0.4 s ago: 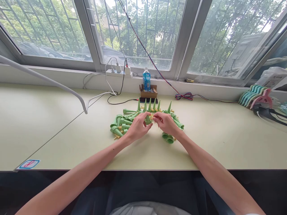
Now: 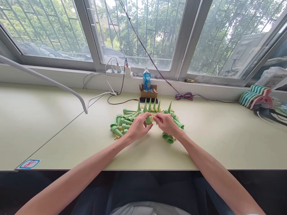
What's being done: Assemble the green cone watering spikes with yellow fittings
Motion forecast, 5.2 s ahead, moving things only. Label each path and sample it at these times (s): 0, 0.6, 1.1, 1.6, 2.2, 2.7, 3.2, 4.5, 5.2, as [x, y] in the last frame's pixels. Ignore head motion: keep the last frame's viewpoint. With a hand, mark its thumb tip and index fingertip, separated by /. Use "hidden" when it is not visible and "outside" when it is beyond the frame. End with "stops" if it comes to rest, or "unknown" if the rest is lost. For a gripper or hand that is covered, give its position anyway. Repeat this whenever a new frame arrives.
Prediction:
right hand: [154, 118]/[156, 123] [154, 116]/[160, 124] [154, 115]/[162, 125] [155, 114]/[158, 123] [153, 118]/[159, 124] [152, 119]/[154, 120] [153, 118]/[158, 123] stops

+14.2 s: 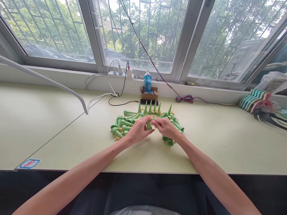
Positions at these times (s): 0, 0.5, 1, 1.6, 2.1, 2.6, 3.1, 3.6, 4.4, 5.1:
green cone watering spike: [148, 125] [151, 127] [153, 131] [154, 130] [154, 130] [154, 129] [154, 129] [148, 128] [139, 117] [133, 110]
green cone watering spike: [129, 113] [129, 113] [129, 113] [129, 113] [129, 113] [129, 113] [129, 113] [131, 114] [129, 109] [149, 134]
small yellow fitting: [152, 122] [155, 126] [158, 133] [157, 131] [158, 132] [158, 132] [158, 132] [152, 132] hidden hidden
left hand: [154, 129]/[152, 124] [156, 132]/[157, 125] [156, 137]/[159, 131] [157, 134]/[159, 130] [157, 127]/[157, 127] [156, 123]/[155, 125] [145, 115]/[144, 117] [129, 115]/[133, 114] [132, 111]/[130, 112] [150, 137]/[148, 137]
right hand: [153, 122]/[161, 128] [154, 118]/[159, 127] [155, 117]/[159, 124] [155, 118]/[158, 124] [155, 118]/[156, 124] [155, 120]/[158, 125] [154, 119]/[161, 125] [148, 117]/[155, 123] [134, 98]/[136, 102] [132, 103]/[134, 102]

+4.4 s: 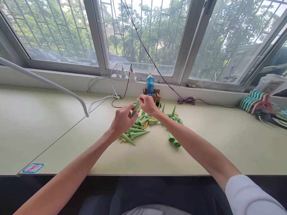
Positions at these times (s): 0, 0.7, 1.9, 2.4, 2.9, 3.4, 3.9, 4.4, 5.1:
green cone watering spike: [145, 118] [138, 110] stops
green cone watering spike: [135, 109] [155, 135] [157, 123] [157, 122] [157, 122] [156, 121] [155, 121] [152, 117] [151, 118]
left hand: [138, 112]/[136, 113] [156, 137]/[154, 138] [158, 127]/[159, 124] [159, 127]/[159, 124] [159, 127]/[158, 125] [157, 125]/[157, 122] [156, 126]/[157, 121] [154, 120]/[154, 119] [154, 118]/[153, 120]
right hand: [138, 99]/[140, 104] [136, 104]/[138, 104] [164, 121]/[172, 126] [164, 123]/[172, 126] [162, 128]/[168, 129] [161, 129]/[163, 131] [161, 129]/[163, 131] [159, 124]/[162, 126] [159, 127]/[161, 128]

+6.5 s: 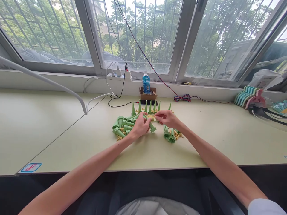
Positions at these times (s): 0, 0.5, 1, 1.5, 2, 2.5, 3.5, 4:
green cone watering spike: [151, 126] [154, 132] [154, 132] [154, 132] [154, 132] [154, 132] [154, 132] [153, 127]
left hand: [152, 119]/[150, 116] [154, 123]/[153, 121] [152, 120]/[153, 119] [153, 120]/[153, 122] [154, 120]/[155, 122] [155, 122]/[157, 123] [157, 129]/[158, 133] [158, 130]/[157, 126]

